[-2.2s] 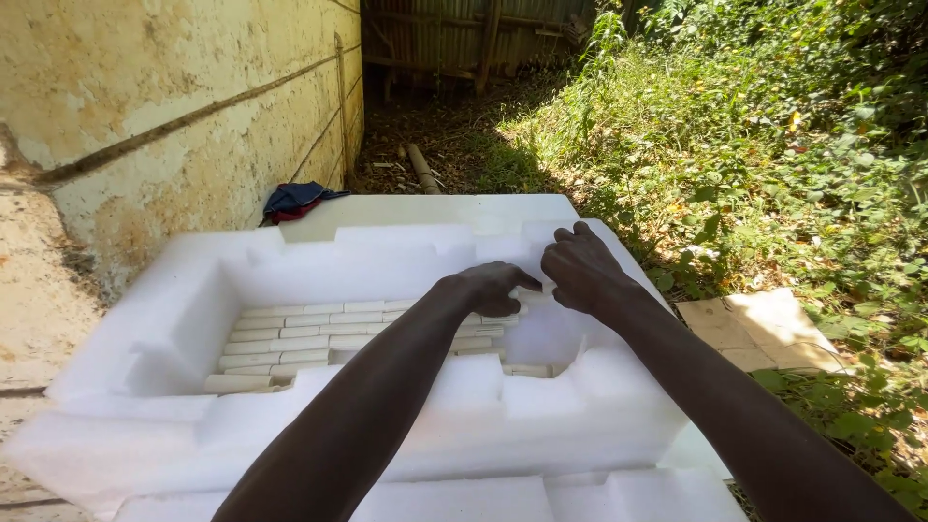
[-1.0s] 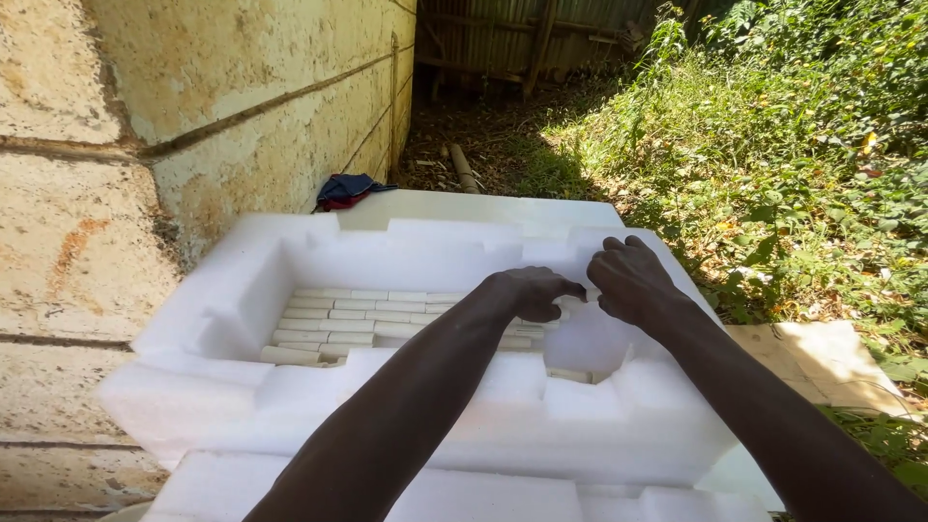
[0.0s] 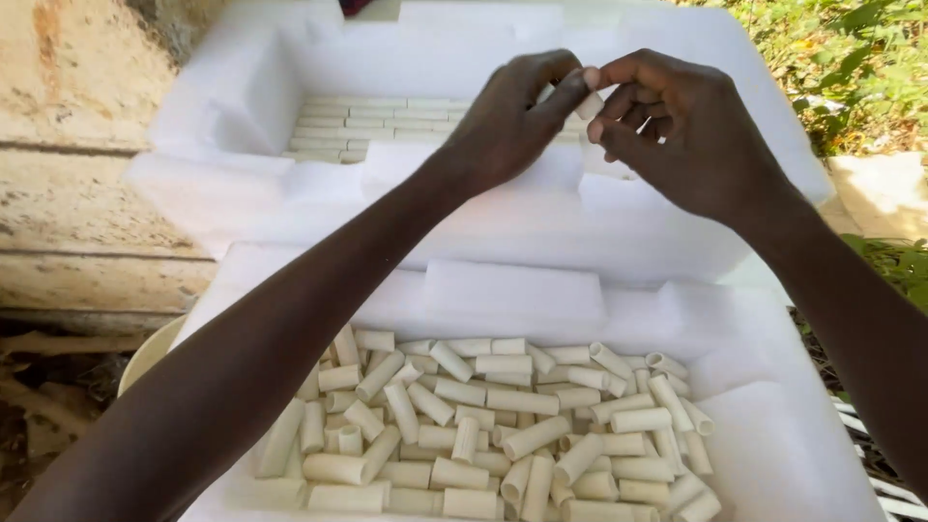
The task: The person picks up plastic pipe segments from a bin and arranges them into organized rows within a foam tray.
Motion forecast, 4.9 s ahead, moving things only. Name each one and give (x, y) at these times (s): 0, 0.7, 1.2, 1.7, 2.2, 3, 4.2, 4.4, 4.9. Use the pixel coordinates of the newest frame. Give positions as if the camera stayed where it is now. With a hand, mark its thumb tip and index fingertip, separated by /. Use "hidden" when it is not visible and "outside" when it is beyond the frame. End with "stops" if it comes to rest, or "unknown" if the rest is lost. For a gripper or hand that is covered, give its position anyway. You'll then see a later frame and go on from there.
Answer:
short white pipe segment: (587, 104) (485, 309) (417, 346) hidden hidden hidden hidden hidden hidden
left hand: (601, 63)/(581, 110) (527, 311)/(489, 324) (439, 371)/(426, 382) (428, 336)/(420, 374) (404, 341)/(417, 370) (491, 446)/(525, 390) unknown
right hand: (597, 130)/(591, 85) (513, 466)/(478, 452) (503, 471)/(488, 444) (494, 413)/(467, 403) (449, 408)/(418, 377) outside/(512, 384) (539, 373)/(547, 393) (551, 361)/(558, 400) (568, 401)/(546, 405)

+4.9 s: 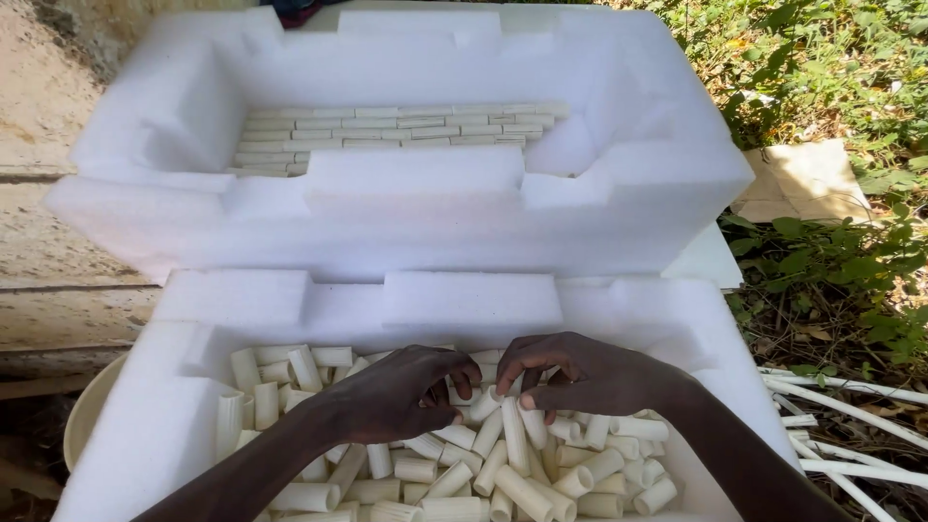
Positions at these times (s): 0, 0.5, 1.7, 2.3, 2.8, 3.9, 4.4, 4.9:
white pipe segment: (532, 422) (544, 411) (583, 17) (600, 11) (599, 23) (552, 101) (551, 102) hidden
white pipe segment: (461, 391) (459, 396) hidden hidden (554, 42) hidden hidden hidden
left hand: (455, 414)/(474, 394) (453, 417)/(474, 393) (568, 91)/(574, 100) (580, 106)/(583, 94) (561, 29)/(558, 21) (484, 86)/(471, 75) (477, 89)/(468, 78) (476, 91)/(468, 78)
right hand: (518, 395)/(499, 401) (542, 435)/(512, 422) (587, 41)/(604, 24) (605, 27)/(619, 15) (608, 37)/(616, 18) (577, 93)/(566, 87) (563, 84)/(560, 84) (559, 96)/(557, 106)

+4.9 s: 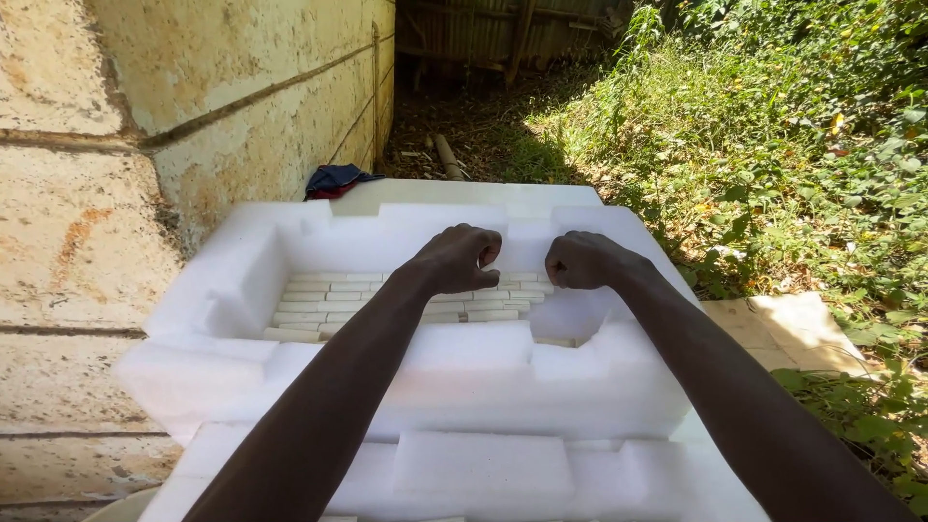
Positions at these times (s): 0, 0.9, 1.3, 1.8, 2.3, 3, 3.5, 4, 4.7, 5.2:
white pipe segment: hidden (529, 313) (530, 520) hidden hidden hidden hidden hidden hidden hidden
left hand: (491, 274)/(485, 266) (528, 302)/(511, 307) (434, 510)/(452, 506) outside outside outside outside outside outside outside
right hand: (560, 275)/(559, 284) (528, 338)/(516, 297) outside/(509, 509) outside outside outside outside outside outside outside

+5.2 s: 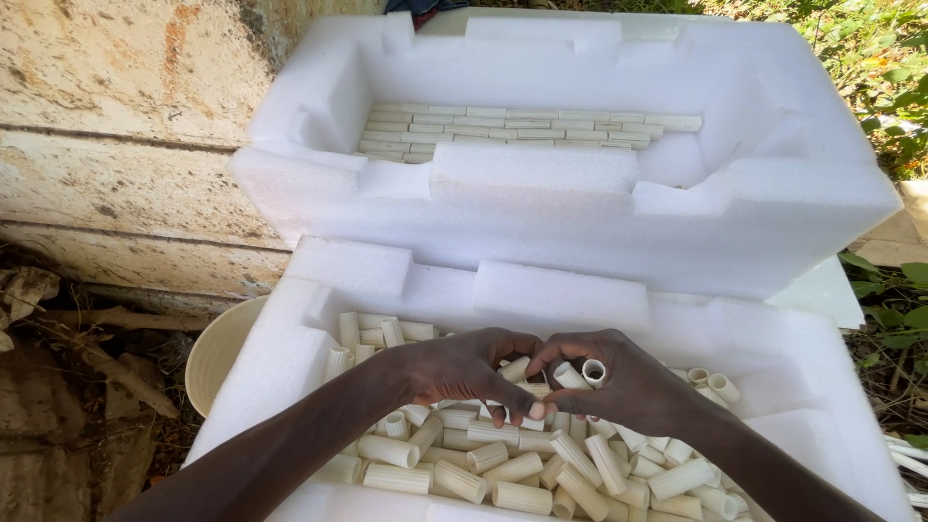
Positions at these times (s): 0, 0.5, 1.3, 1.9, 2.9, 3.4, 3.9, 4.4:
handful of white pipe segments: (580, 374) (692, 277) (722, 84) (671, 110) (665, 120) (673, 125) (668, 130) hidden
handful of white pipe segments: (515, 371) (519, 303) (535, 165) (624, 89) (628, 124) (625, 120) (623, 120) (641, 89)
left hand: (547, 416)/(553, 395) (562, 313)/(548, 341) (558, 169)/(553, 144) (621, 112)/(617, 110) (629, 149)/(622, 138) (627, 149)/(619, 137) (623, 150)/(617, 138) (636, 124)/(626, 94)
right hand: (537, 406)/(527, 381) (661, 271)/(622, 235) (701, 101)/(699, 87) (665, 134)/(653, 126) (657, 148)/(658, 143) (679, 142)/(669, 129) (679, 149)/(674, 141) (662, 66)/(658, 67)

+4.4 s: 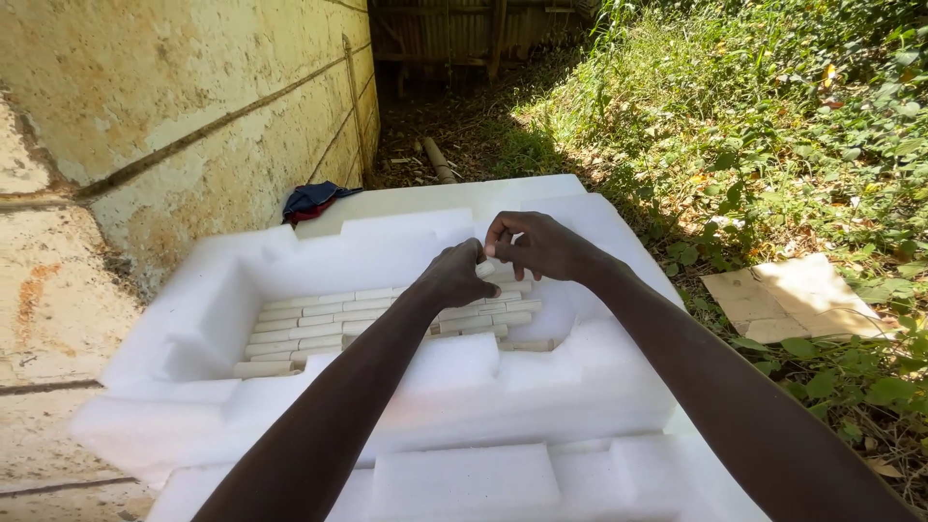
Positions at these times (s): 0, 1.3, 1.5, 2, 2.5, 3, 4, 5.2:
handful of white pipe segments: (487, 267) (487, 292) (487, 292) (491, 259) (502, 264) (537, 253) hidden hidden
left hand: (495, 293)/(482, 268) (494, 305)/(503, 305) (495, 305)/(504, 304) (490, 287)/(496, 256) (500, 272)/(498, 254) (515, 278)/(490, 273) (485, 294)/(481, 297) (480, 302)/(482, 300)
right hand: (493, 253)/(492, 252) (550, 285)/(543, 284) (546, 283)/(540, 284) (503, 254)/(492, 250) (505, 272)/(492, 263) (534, 270)/(517, 256) outside (545, 287)/(543, 281)

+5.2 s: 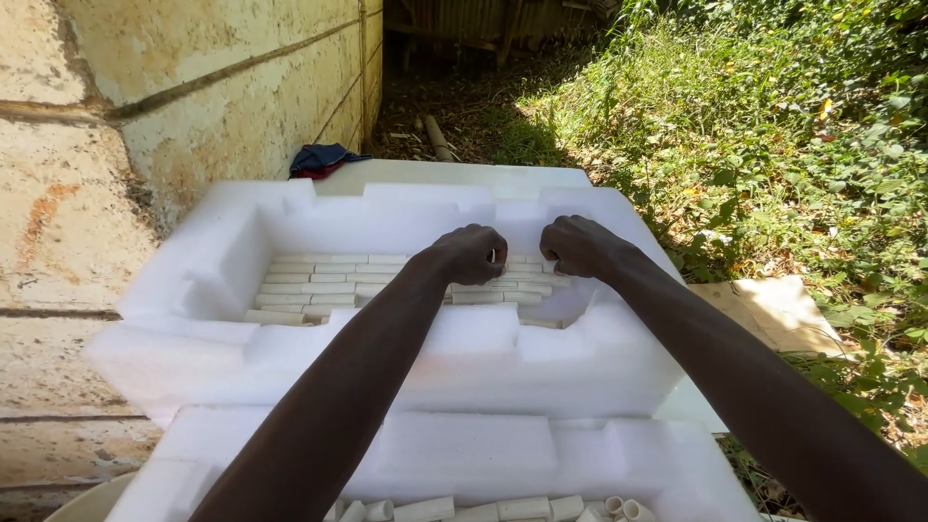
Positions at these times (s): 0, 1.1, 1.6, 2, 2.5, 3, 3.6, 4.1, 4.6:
handful of white pipe segments: hidden hidden hidden hidden outside outside (440, 508) (450, 504) (436, 490)
left hand: (497, 273)/(499, 272) (505, 254)/(513, 259) (457, 474)/(467, 482) outside outside outside outside/(475, 502) outside (470, 490)/(456, 507)
right hand: (558, 268)/(558, 261) (569, 219)/(556, 233) (548, 505)/(531, 509) outside outside outside outside outside outside

